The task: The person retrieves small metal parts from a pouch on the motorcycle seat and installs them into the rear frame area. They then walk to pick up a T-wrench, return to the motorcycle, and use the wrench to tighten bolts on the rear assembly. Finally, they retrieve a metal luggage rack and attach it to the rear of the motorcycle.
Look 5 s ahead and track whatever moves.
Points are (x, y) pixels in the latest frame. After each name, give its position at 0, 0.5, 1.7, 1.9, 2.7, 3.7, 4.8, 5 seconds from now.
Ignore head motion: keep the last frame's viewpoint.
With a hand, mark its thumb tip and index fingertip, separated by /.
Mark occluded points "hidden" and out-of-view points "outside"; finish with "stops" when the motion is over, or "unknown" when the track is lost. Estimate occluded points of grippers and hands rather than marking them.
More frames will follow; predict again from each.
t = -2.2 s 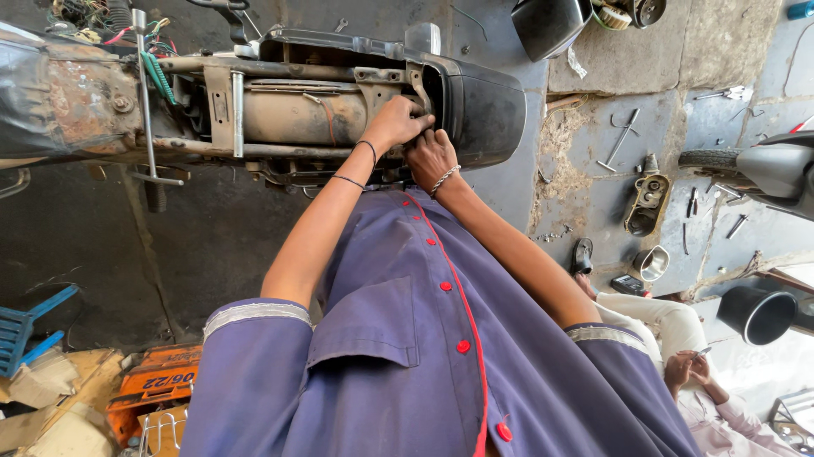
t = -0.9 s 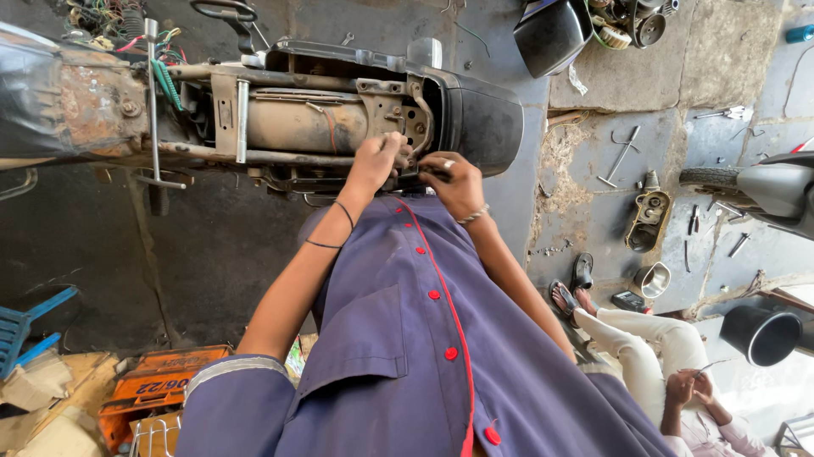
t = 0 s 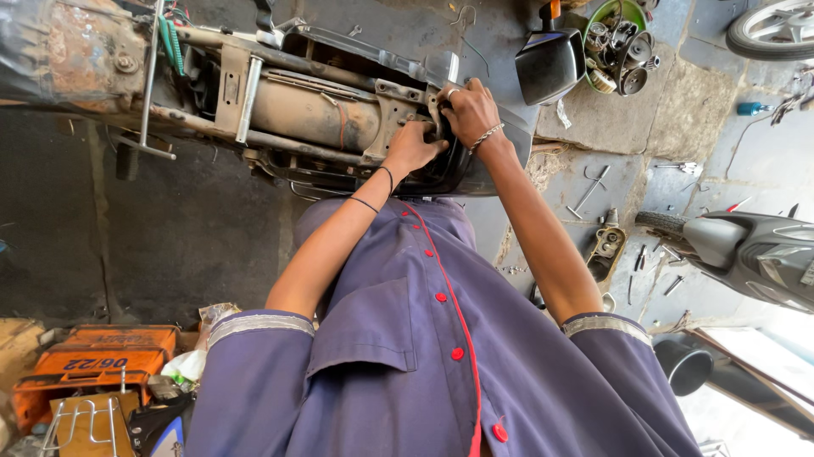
left hand: (445, 145)/(436, 136) (447, 146)/(439, 135) (445, 146)/(436, 143) (446, 145)/(435, 139) (431, 168)/(425, 156) (407, 174)/(409, 164) (385, 158)/(384, 147) (384, 154)/(381, 143)
right hand: (445, 110)/(441, 99) (436, 104)/(431, 94) (441, 104)/(442, 93) (435, 97)/(441, 95) (441, 102)/(440, 90) (517, 192)/(514, 188) (494, 306)/(492, 306) (504, 314)/(502, 315)

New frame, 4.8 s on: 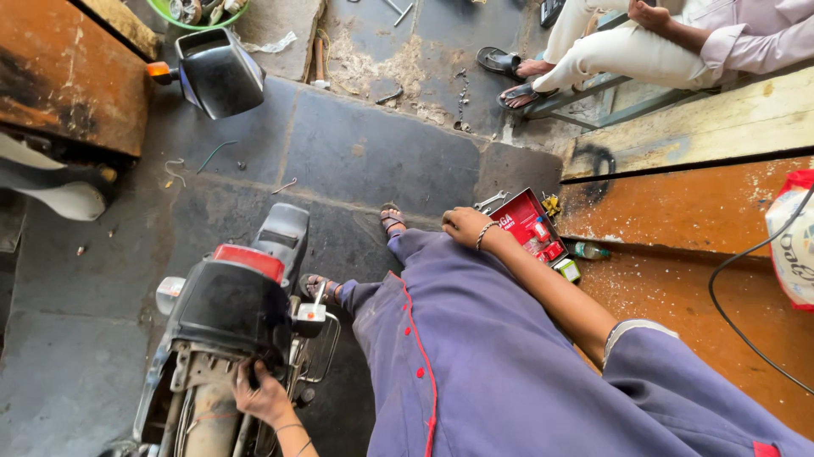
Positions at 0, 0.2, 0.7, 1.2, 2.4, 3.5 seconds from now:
left hand: (259, 361)/(249, 360) (255, 362)/(245, 363) (298, 337)/(287, 340) (355, 167)/(352, 165) outside outside
right hand: (444, 228)/(447, 226) (461, 208)/(464, 206) (501, 202)/(506, 204) (462, 91)/(462, 96) outside outside

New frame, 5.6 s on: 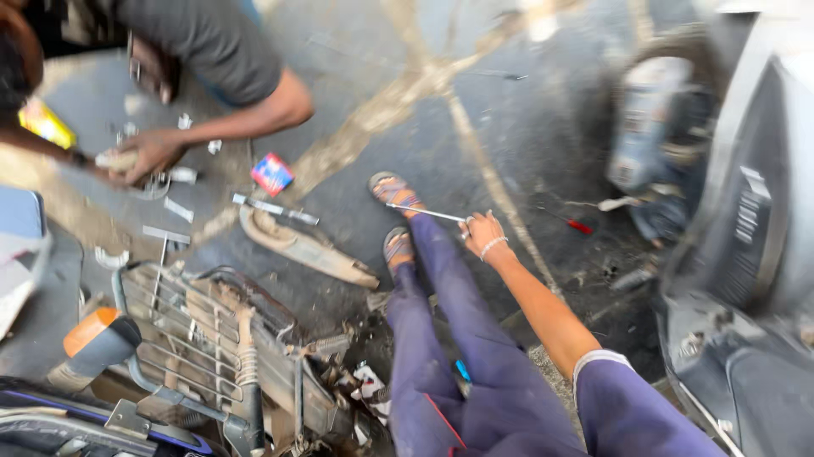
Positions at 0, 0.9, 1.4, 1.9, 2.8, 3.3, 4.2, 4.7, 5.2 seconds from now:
steel T-handle socket wrench: (432, 213) outside outside outside outside outside outside outside outside
left hand: (90, 414)/(40, 424) (680, 444)/(688, 430) outside outside outside outside outside outside outside
right hand: (461, 225)/(470, 230) outside outside outside outside outside outside outside outside

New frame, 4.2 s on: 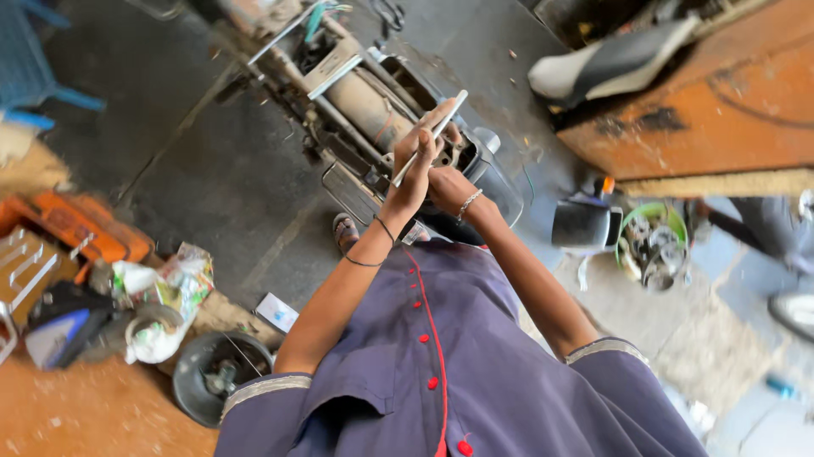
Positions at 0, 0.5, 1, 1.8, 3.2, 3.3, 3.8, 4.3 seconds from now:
steel T-handle socket wrench: (431, 137) (451, 180) (434, 150) (377, 158) (412, 165) (413, 148) (415, 172) (414, 150)
left hand: (424, 133)/(450, 102) (433, 185)/(468, 165) (439, 161)/(440, 152) (359, 149)/(368, 160) (421, 174)/(430, 176) (409, 112)/(413, 108) (399, 198)/(423, 190) (405, 182)/(387, 169)
right hand: (428, 187)/(429, 183) (424, 206)/(426, 203) (415, 192)/(411, 185) (390, 180)/(392, 168) (399, 169)/(408, 154) (401, 169)/(409, 156) (385, 172)/(394, 163) (402, 166)/(411, 159)

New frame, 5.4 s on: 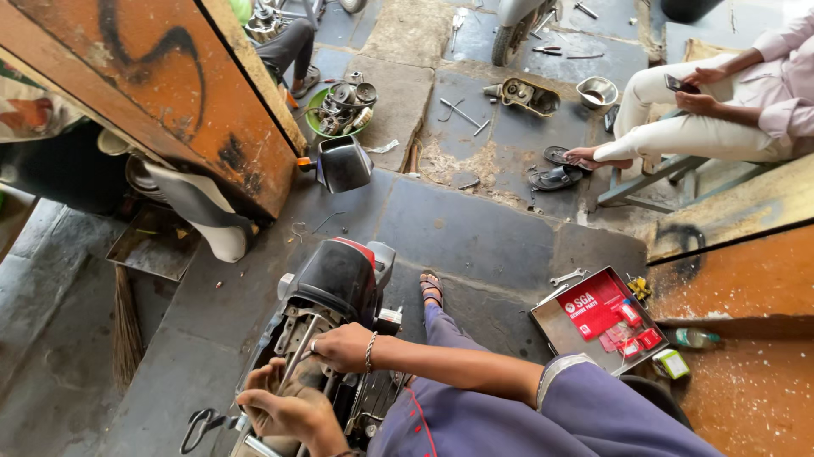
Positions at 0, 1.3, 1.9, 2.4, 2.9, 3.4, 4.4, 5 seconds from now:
steel T-handle socket wrench: (295, 358) (297, 317) (303, 374) (312, 382) (320, 334) (311, 353) (314, 380) (318, 347)
left hand: (239, 398)/(263, 377) (263, 344)/(253, 307) (242, 369)/(259, 357) (276, 353)/(283, 343) (319, 290)/(330, 267) (370, 376)/(292, 371) (274, 360)/(279, 342) (315, 289)/(336, 276)
right hand: (316, 361)/(317, 355) (295, 337)/(308, 283) (303, 377)/(316, 345) (335, 394)/(336, 393) (308, 359)/(306, 332) (317, 375)/(286, 354) (324, 381)/(336, 379) (317, 358)/(314, 356)

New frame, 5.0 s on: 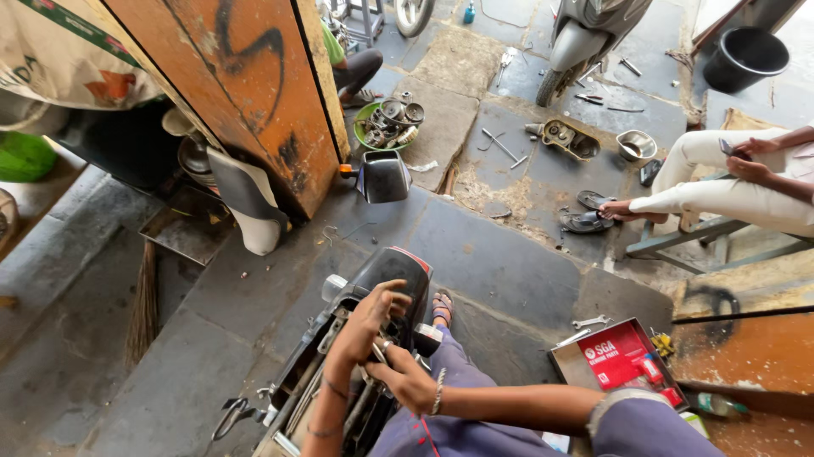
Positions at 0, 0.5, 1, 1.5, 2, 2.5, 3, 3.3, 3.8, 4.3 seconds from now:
steel T-handle socket wrench: (379, 352) (383, 371) (381, 382) (375, 371) (362, 352) (396, 380) (372, 367) (369, 366) (365, 367) (358, 367)
left hand: (391, 293)/(404, 284) (326, 348)/(338, 295) (401, 402)/(371, 378) (358, 342)/(350, 318) (360, 296)/(366, 276) (378, 388)/(406, 377) (376, 375)/(356, 371) (345, 364)/(361, 356) (341, 348)/(336, 330) (328, 324)/(346, 325)
right hand: (374, 363)/(369, 361) (361, 381)/(378, 323) (378, 371)/(383, 359) (383, 382)/(379, 358) (354, 363)/(352, 346) (376, 373)/(369, 350) (374, 374)/(371, 348) (372, 351)/(380, 339) (379, 380)/(377, 364) (365, 377)/(364, 375)

